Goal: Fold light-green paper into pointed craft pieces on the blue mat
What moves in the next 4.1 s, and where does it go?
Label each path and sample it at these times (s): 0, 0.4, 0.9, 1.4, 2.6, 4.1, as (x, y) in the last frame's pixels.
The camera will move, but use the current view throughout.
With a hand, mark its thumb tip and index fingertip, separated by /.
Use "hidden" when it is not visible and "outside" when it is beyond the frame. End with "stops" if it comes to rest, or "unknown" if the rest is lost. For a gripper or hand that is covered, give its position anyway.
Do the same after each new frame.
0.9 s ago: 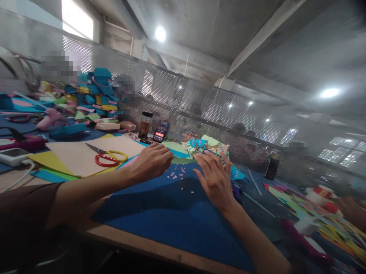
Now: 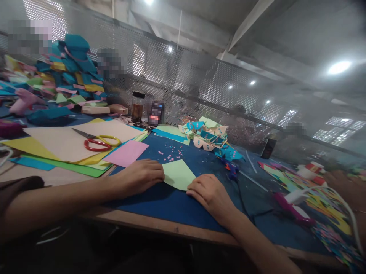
left hand: (164, 179)/(163, 183) (166, 177)/(162, 180) (166, 172)/(163, 175) (167, 176)/(163, 178) (172, 177)/(167, 177) (170, 177)/(183, 185)
right hand: (188, 191)/(188, 190) (190, 186)/(190, 188) (189, 182)/(191, 183) stops

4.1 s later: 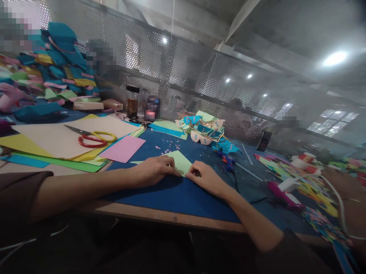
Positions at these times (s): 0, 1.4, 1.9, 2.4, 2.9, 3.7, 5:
left hand: (168, 171)/(181, 178) (169, 170)/(180, 177) (168, 170)/(179, 177) (168, 170)/(179, 177) (168, 170)/(179, 177) (168, 171)/(179, 177) (170, 171)/(170, 175)
right hand: (186, 175)/(190, 177) (192, 177)/(195, 180) (196, 178)/(200, 180) (200, 179)/(204, 181) (205, 180)/(209, 182) (212, 181)/(215, 183) (179, 175)/(183, 176)

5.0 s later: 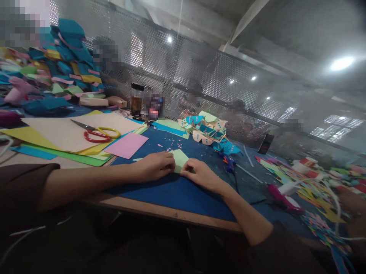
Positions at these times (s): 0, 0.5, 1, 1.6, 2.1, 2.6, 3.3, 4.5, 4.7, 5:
left hand: (171, 169)/(172, 172) (169, 168)/(169, 170) (165, 167)/(163, 169) (157, 165)/(157, 167) (156, 165)/(156, 167) (154, 164)/(152, 166) (147, 163)/(146, 164) (141, 161)/(140, 163) stops

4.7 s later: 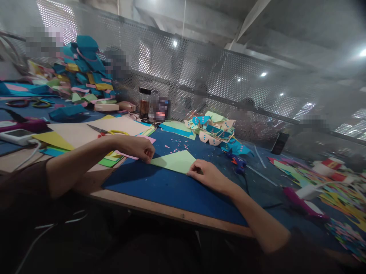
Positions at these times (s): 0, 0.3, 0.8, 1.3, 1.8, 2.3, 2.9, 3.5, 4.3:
light-green paper triangle: (179, 162) (180, 162) (179, 162) (181, 161) (182, 161) (184, 160) (184, 159) (186, 160) (187, 163)
left hand: (147, 161)/(147, 164) (147, 161)/(146, 164) (148, 161)/(148, 163) (170, 168)/(167, 168) (172, 166)/(165, 166) (169, 166)/(180, 171) (171, 169)/(185, 175) stops
right hand: (188, 174)/(191, 175) (188, 174)/(190, 175) (188, 173)/(190, 175) (188, 173)/(191, 175) (188, 172)/(191, 175) (188, 172)/(192, 175) (188, 173)/(193, 175) (196, 174)/(197, 176) (201, 176)/(202, 177)

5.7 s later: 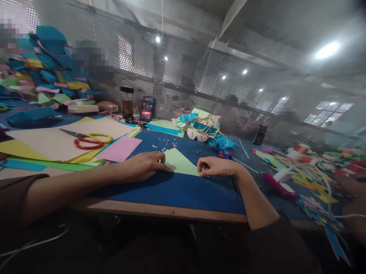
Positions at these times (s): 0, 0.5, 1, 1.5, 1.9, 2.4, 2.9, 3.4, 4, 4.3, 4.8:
light-green paper triangle: (177, 162) (178, 162) (178, 163) (176, 162) (173, 157) (173, 158) (172, 159) (170, 160) stops
left hand: (158, 167)/(172, 172) (159, 166)/(172, 172) (159, 167)/(172, 172) (162, 167)/(171, 171) (168, 168)/(169, 170) (167, 169)/(166, 169) (163, 168)/(161, 169) (160, 168)/(158, 168) (156, 168)/(154, 168) (154, 168)/(152, 168) (150, 167)/(149, 168)
right hand: (202, 176)/(200, 173) (207, 177)/(203, 174) (211, 176)/(204, 174) (189, 167)/(188, 168) (175, 169)/(177, 170) stops

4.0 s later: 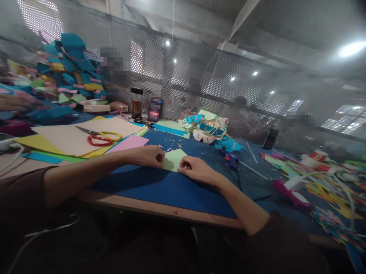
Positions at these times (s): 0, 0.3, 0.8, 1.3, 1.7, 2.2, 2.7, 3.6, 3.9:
left hand: (161, 167)/(159, 167) (159, 167)/(157, 167) (156, 166)/(154, 166) (152, 165)/(150, 165) (150, 164)/(149, 165) (146, 163)/(146, 164) (144, 162)/(144, 164) (137, 162)/(139, 161) (136, 162)/(140, 161)

